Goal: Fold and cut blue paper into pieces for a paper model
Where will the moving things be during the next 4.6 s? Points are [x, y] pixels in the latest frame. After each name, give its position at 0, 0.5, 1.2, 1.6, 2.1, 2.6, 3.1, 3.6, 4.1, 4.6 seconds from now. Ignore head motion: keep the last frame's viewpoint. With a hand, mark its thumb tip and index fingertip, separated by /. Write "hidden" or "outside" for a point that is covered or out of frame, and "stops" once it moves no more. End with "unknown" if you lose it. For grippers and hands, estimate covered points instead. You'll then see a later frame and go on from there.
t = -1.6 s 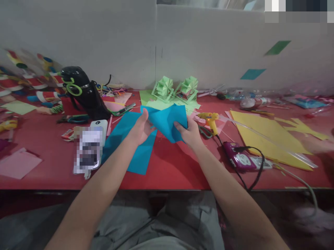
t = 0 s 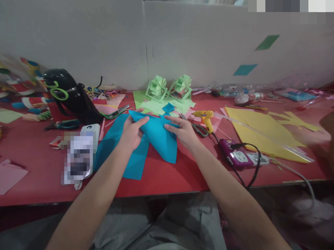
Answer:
smaller blue paper sheet: [159, 135] [162, 137] [162, 135] [163, 134] [166, 131] [167, 130] [167, 131] [165, 126] [168, 132] [168, 135]
left hand: [150, 117]/[144, 110] [150, 115]/[142, 114] [149, 115]/[142, 113] [149, 115]/[142, 113] [144, 117]/[138, 112] [142, 115]/[135, 112] [142, 115]/[135, 111] [140, 112]/[134, 110] [142, 114]/[136, 111] [140, 116]/[135, 112]
right hand: [164, 125]/[164, 117] [166, 123]/[165, 120] [169, 122]/[167, 120] [169, 121]/[169, 118] [174, 118]/[173, 116] [173, 119]/[174, 114] [173, 120]/[171, 118] [170, 124]/[169, 120] stops

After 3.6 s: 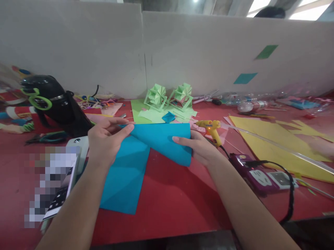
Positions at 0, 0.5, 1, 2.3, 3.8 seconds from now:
smaller blue paper sheet: [166, 140] [170, 148] [170, 152] [168, 159] [168, 156]
right hand: [173, 137]/[170, 132] [173, 134]/[172, 132] [173, 135]/[172, 133] [170, 142]/[168, 143] [171, 140]/[169, 141]

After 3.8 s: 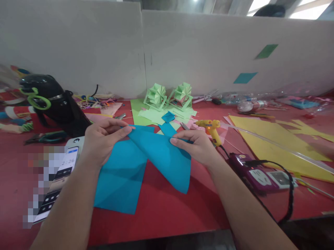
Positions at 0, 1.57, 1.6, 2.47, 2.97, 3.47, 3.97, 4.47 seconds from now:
smaller blue paper sheet: [167, 156] [159, 152] [160, 149] [157, 150] [161, 144] [163, 139] [168, 134] [169, 129]
left hand: [133, 128]/[126, 124] [138, 119]/[136, 130] [141, 120]/[139, 129] unknown
right hand: [170, 140]/[168, 141] [167, 137]/[166, 138] [167, 136]/[166, 137] [165, 137]/[164, 137] [171, 131]/[170, 132] [175, 127]/[173, 129] [180, 124]/[178, 127] [184, 122]/[181, 124]

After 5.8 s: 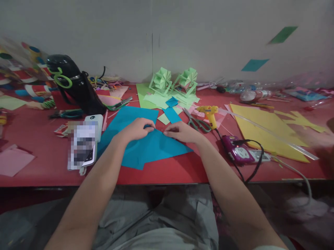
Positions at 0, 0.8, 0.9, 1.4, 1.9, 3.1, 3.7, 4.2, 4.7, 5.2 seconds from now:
smaller blue paper sheet: [154, 147] [143, 130] [144, 129] [142, 124] [148, 130] [158, 123] [162, 93] [151, 110] [161, 111] [163, 116]
left hand: [154, 128]/[155, 131] [138, 119]/[139, 121] [137, 119]/[138, 120] [132, 114]/[133, 116] [146, 117]/[147, 116] [143, 117]/[143, 119] [142, 106]/[142, 113] [151, 113]/[147, 113] [159, 114]/[155, 114] [149, 110]/[145, 107]
right hand: [164, 133]/[163, 136] [170, 131]/[172, 135] [171, 129]/[173, 133] [178, 114]/[178, 117] [170, 117]/[171, 120] [180, 111]/[183, 120] [186, 107]/[184, 105] [164, 125]/[164, 128] [169, 117]/[173, 122] [174, 114]/[176, 117]

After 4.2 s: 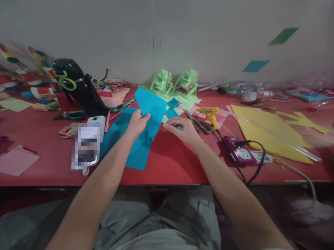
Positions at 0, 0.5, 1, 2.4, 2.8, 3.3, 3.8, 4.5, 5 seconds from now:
smaller blue paper sheet: [152, 111] [163, 113] [164, 117] [157, 124] [166, 122] [165, 122] [166, 123] [169, 119] [167, 123]
left hand: [153, 114]/[148, 114] [160, 115]/[156, 115] [150, 112]/[147, 108] [154, 113]/[152, 114] [159, 112]/[158, 116] [162, 113]/[159, 115] [163, 111]/[159, 116] [161, 109]/[161, 112] [153, 105]/[160, 107]
right hand: [165, 126]/[166, 129] [170, 119]/[174, 123] [175, 116]/[177, 119] [171, 121]/[171, 120] [171, 119]/[169, 119] [166, 125]/[167, 121] [168, 123]/[169, 119] [170, 121]/[171, 123] [175, 117]/[175, 117]

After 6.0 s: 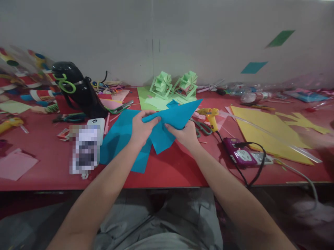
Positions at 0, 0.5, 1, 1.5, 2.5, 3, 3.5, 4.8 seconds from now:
smaller blue paper sheet: [169, 122] [173, 119] [175, 117] [173, 120] [168, 126] [168, 125] [168, 126] [168, 128]
left hand: [161, 117]/[157, 113] [149, 106]/[158, 111] [166, 119]/[165, 113] [165, 116]/[164, 114] [166, 119]/[163, 117] [166, 120]/[164, 115] [166, 119]/[163, 117] [166, 121]/[165, 118]
right hand: [166, 125]/[170, 125] [170, 122]/[174, 122] [169, 124]/[172, 123] [166, 127]/[170, 125] [172, 121]/[172, 122] stops

